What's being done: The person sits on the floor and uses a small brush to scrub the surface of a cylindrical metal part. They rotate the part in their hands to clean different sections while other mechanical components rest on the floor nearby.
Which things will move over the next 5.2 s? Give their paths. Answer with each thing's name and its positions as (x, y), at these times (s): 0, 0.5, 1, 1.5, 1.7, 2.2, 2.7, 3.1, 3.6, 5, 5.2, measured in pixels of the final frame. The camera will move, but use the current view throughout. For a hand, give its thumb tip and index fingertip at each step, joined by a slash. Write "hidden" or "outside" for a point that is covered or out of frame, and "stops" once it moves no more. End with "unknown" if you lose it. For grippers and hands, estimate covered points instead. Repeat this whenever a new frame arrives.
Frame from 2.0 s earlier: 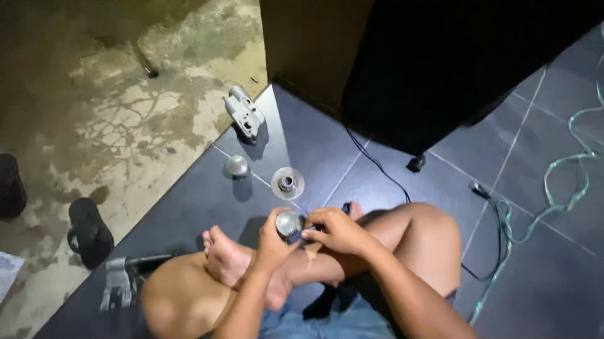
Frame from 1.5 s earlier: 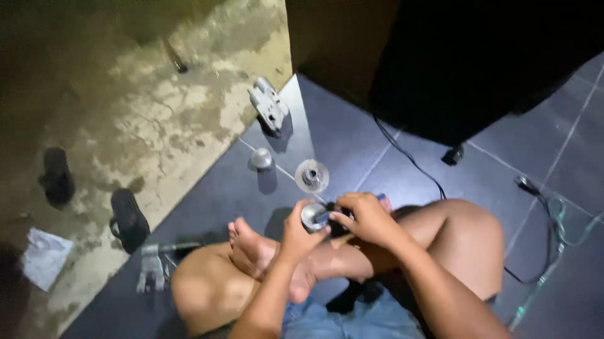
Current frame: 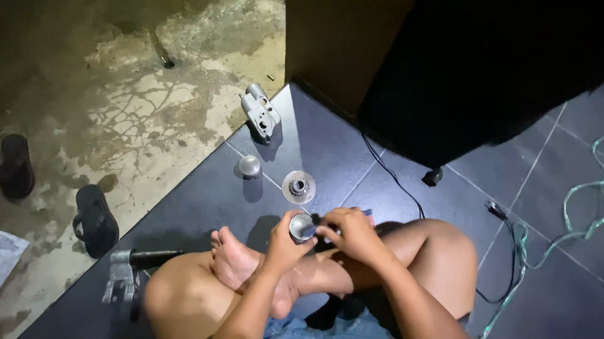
small blue-handled wire brush: (337, 222) (330, 230) (331, 226) (335, 217) (340, 213) (337, 216) (333, 219) (338, 214) (343, 211) (339, 216) (329, 225)
left hand: (316, 238)/(303, 215) (316, 238)/(302, 211) (313, 234)/(299, 210) (312, 233)/(298, 209) (313, 233)/(299, 210) (313, 232)/(298, 209) (310, 231)/(295, 207) (315, 228)/(299, 203) stops
right hand: (319, 230)/(324, 224) (313, 240)/(319, 235) (315, 232)/(320, 227) (316, 224)/(325, 223) (321, 217)/(330, 219) (318, 221)/(325, 222) (316, 224)/(323, 221) (319, 221)/(327, 220) (324, 216)/(332, 216) (322, 220)/(329, 218) (315, 234)/(322, 231)

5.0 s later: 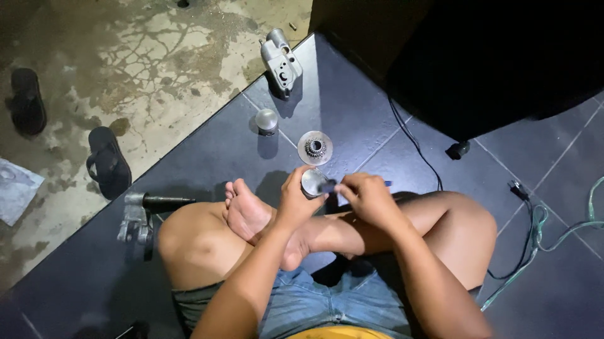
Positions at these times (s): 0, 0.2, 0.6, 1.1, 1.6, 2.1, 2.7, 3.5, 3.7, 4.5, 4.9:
small blue-handled wire brush: (355, 186) (343, 194) (352, 188) (347, 194) (353, 187) (356, 186) (357, 186) (360, 182) (351, 191) (357, 184) (350, 193)
right hand: (337, 188)/(343, 187) (328, 202)/(335, 199) (336, 192)/(342, 192) (332, 200)/(337, 197) (336, 192)/(342, 191) (337, 189)/(344, 188) (337, 191)/(344, 191) (340, 182)/(348, 182) (333, 194)/(340, 193) (338, 188)/(345, 186) (332, 200)/(340, 197)

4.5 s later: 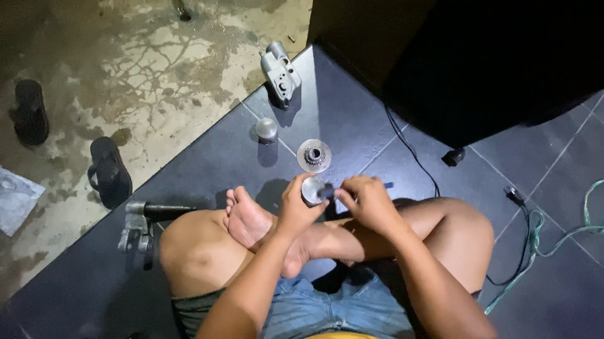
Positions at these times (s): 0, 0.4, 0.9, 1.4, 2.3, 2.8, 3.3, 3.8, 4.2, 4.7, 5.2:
silver metal piston: (314, 190) (315, 192) (320, 197) (321, 198) (320, 197) (319, 197) (323, 200) (327, 207) (328, 210) (326, 197) (325, 203)
small blue-handled wire brush: (355, 189) (348, 199) (355, 188) (356, 189) (351, 195) (358, 187) (352, 201) (359, 194) (353, 197) (366, 190) (358, 200)
left hand: (327, 201)/(313, 173) (328, 204)/(314, 174) (326, 207)/(322, 180) (325, 207)/(324, 180) (326, 207)/(321, 179) (324, 207)/(320, 178) (325, 213)/(324, 181) (335, 222)/(329, 187) (339, 225)/(328, 191) (326, 213)/(324, 179) (334, 214)/(325, 186)
right hand: (336, 193)/(343, 191) (331, 206)/(338, 203) (333, 194)/(343, 194) (336, 189)/(343, 187) (333, 198)/(341, 197) (338, 187)/(347, 190) (333, 209)/(339, 206) (338, 198)/(346, 196) (337, 202)/(342, 200) (342, 186)/(351, 188) (334, 200)/(342, 200)

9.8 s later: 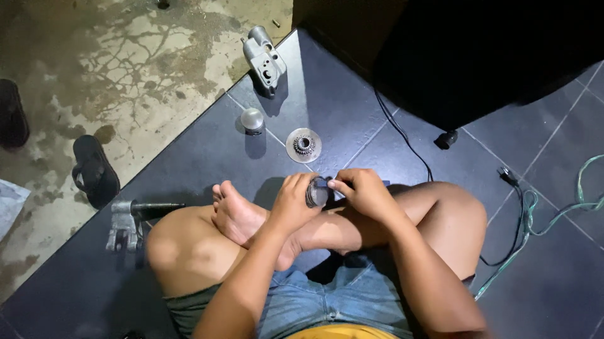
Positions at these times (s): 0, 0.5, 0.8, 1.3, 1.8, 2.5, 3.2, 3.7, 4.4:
small blue-handled wire brush: (353, 184) (348, 193) (350, 194) (353, 189) (353, 187) (352, 188) (349, 192) (349, 197) (353, 188)
right hand: (329, 183)/(336, 184) (329, 198)/(333, 194) (330, 200)/(336, 197) (332, 196)/(337, 193) (333, 190)/(338, 189) (331, 191)/(338, 190) (329, 195)/(335, 193) (328, 205)/(338, 203) (330, 190)/(337, 190)

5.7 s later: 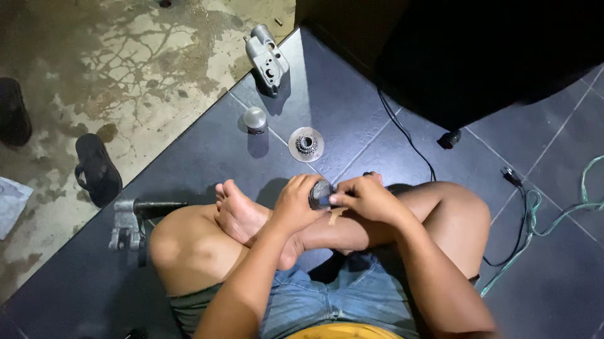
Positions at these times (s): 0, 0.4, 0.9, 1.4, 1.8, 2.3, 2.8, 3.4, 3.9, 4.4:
right hand: (332, 201)/(339, 201) (332, 188)/(339, 189) (330, 195)/(338, 195) (332, 194)/(338, 193) (332, 190)/(338, 190) (331, 196)/(337, 195) (332, 200)/(340, 198) (332, 194)/(338, 192) (332, 195)/(337, 193) (333, 194)/(344, 192)

